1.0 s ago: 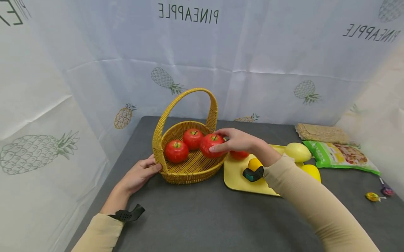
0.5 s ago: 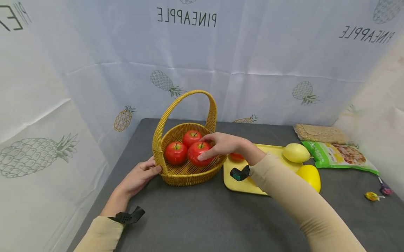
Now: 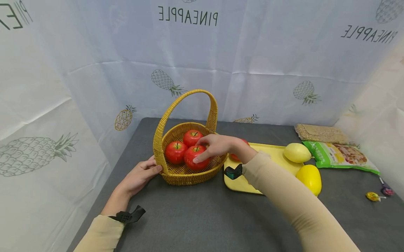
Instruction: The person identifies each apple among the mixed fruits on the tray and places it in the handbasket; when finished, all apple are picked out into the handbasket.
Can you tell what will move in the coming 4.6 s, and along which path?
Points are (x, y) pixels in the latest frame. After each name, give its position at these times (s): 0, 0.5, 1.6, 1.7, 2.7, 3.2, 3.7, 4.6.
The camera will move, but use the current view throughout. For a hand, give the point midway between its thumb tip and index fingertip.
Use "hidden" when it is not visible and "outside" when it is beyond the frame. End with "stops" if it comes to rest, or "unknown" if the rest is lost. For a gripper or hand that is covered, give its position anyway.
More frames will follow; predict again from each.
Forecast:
red apple: (196, 158) (193, 161) (185, 165) stops
right hand: (194, 154) (191, 160) (185, 163) (186, 163) (212, 143) (233, 141) (244, 140) (236, 145)

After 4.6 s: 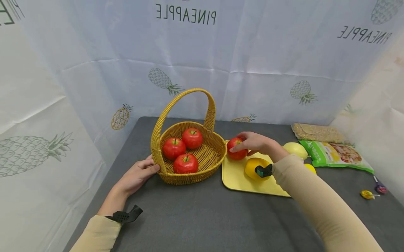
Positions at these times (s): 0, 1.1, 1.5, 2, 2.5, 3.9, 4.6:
red apple: (237, 148) (240, 146) (239, 144) (235, 139) (222, 141) (206, 153) (205, 154)
right hand: (234, 145) (239, 145) (238, 144) (233, 138) (220, 138) (203, 152) (202, 152)

